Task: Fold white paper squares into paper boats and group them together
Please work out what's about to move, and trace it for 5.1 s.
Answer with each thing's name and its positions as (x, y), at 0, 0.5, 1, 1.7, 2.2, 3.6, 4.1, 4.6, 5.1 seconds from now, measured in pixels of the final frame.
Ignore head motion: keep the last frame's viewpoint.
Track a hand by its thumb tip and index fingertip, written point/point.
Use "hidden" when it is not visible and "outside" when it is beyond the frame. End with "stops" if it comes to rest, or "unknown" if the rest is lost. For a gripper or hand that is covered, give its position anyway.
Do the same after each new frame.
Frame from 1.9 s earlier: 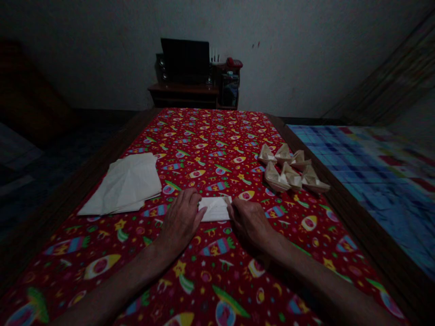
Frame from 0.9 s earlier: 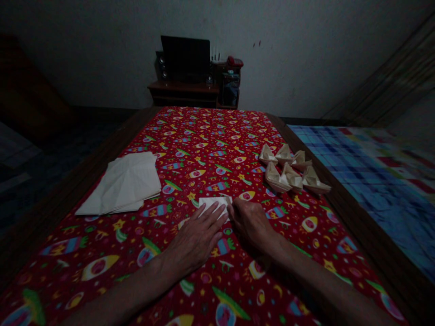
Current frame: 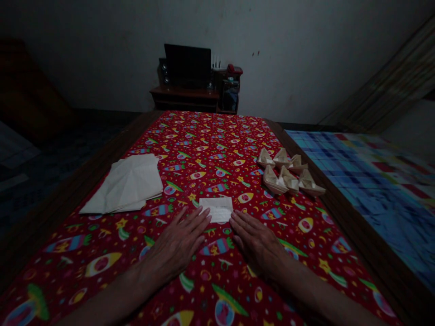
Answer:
folded white paper: (216, 210) (217, 209) (217, 209) (228, 198) (220, 205) (222, 203) (220, 205) stops
left hand: (203, 236)/(213, 219) (206, 224)/(212, 219) (209, 216)/(212, 195) (210, 207)/(221, 200) (215, 228)/(214, 231) (212, 219)/(217, 214) (209, 231)/(225, 219) (187, 238)/(206, 227) (200, 243)/(219, 229)
right hand: (237, 237)/(227, 223) (234, 230)/(228, 224) (228, 215)/(234, 209) (234, 212)/(232, 215) (228, 226)/(228, 226) (227, 230)/(223, 227) (237, 236)/(226, 225) (237, 237)/(228, 229) (238, 218)/(235, 214)

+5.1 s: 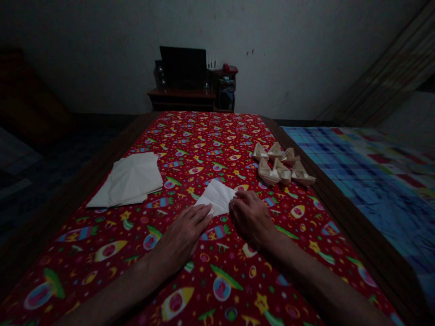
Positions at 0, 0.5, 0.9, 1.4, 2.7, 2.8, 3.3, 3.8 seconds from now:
folded white paper: (215, 198) (219, 202) (214, 202) (211, 194) (208, 193) stops
left hand: (199, 230)/(216, 217) (204, 219)/(214, 212) (200, 207)/(205, 205) (194, 199)/(205, 199) (197, 214)/(208, 204) (197, 215)/(209, 205) (197, 218)/(207, 206) (199, 219)/(209, 206)
right hand: (234, 207)/(231, 204) (236, 202)/(232, 196) (233, 217)/(229, 212) (214, 217)/(208, 210) (216, 203)/(221, 206) (216, 202)/(221, 206) (216, 202)/(221, 206) (212, 208)/(211, 207)

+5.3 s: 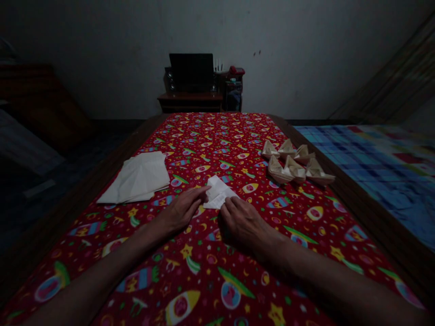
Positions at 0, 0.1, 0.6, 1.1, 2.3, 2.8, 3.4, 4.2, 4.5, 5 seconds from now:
left hand: (200, 201)/(210, 189) (207, 197)/(215, 188) (212, 190)/(213, 188) (215, 191)/(212, 191) (214, 191)/(214, 190) (207, 185)/(213, 176) (191, 212)/(212, 205) (199, 208)/(218, 199) stops
right hand: (229, 217)/(226, 216) (228, 214)/(226, 216) (226, 212)/(225, 214) (224, 212)/(217, 207) (222, 206)/(217, 199) (222, 205)/(217, 201) (222, 205)/(216, 201) (224, 205)/(225, 198) (222, 204)/(229, 202) (224, 199)/(228, 201)

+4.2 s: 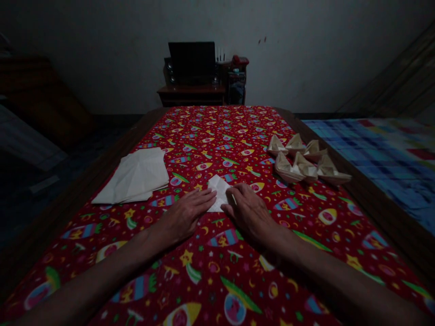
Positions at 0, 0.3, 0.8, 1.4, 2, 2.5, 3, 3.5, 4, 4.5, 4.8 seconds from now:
left hand: (200, 210)/(220, 200) (200, 210)/(219, 199) (200, 209)/(220, 199) (199, 210)/(219, 199) (196, 219)/(221, 204) (190, 225)/(215, 212) (186, 226)/(210, 213) (209, 208)/(210, 212) (216, 200)/(228, 176) (217, 202)/(221, 185) (219, 197)/(218, 188)
right hand: (226, 206)/(228, 199) (224, 206)/(232, 202) (226, 200)/(231, 202) (227, 198)/(231, 202) (228, 198)/(229, 197) (226, 213)/(216, 206) (240, 231)/(224, 213) (238, 218)/(243, 218) (234, 206)/(242, 201) (240, 203)/(240, 203) (235, 209)/(234, 201)

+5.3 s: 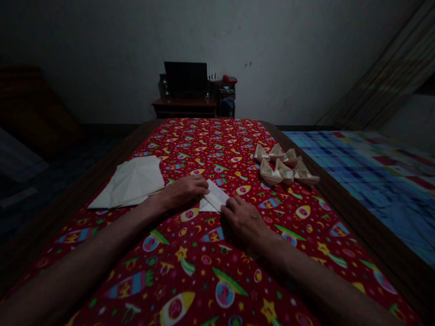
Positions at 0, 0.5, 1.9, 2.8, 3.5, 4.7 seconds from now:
left hand: (205, 194)/(209, 198) (204, 214)/(220, 205) (208, 190)/(206, 182) (207, 213)/(214, 210) (204, 199)/(198, 203) (218, 230)/(228, 214)
right hand: (226, 215)/(223, 213) (218, 220)/(219, 216) (231, 203)/(231, 202) (225, 220)/(221, 215) (230, 206)/(234, 211) (238, 208)/(234, 209)

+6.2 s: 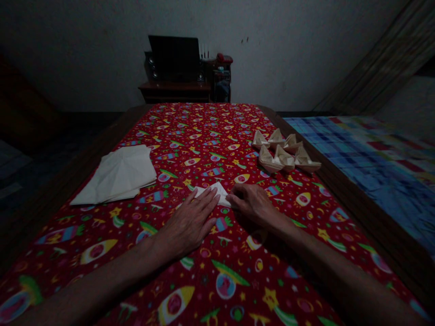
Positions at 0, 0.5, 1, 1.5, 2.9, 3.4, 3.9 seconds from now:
folded white paper: (217, 193) (218, 194) (216, 192) (215, 194) (198, 192) (206, 202) (211, 205)
left hand: (215, 219)/(222, 199) (214, 219)/(225, 204) (214, 219)/(221, 201) (193, 207)/(202, 193) (199, 202)/(198, 214) (191, 197)/(199, 198) (202, 210)/(212, 200)
right hand: (230, 196)/(232, 199) (230, 197)/(233, 200) (231, 215)/(225, 209) (231, 217)/(229, 215) (209, 201)/(209, 204) (218, 199)/(215, 196) (220, 202)/(215, 200)

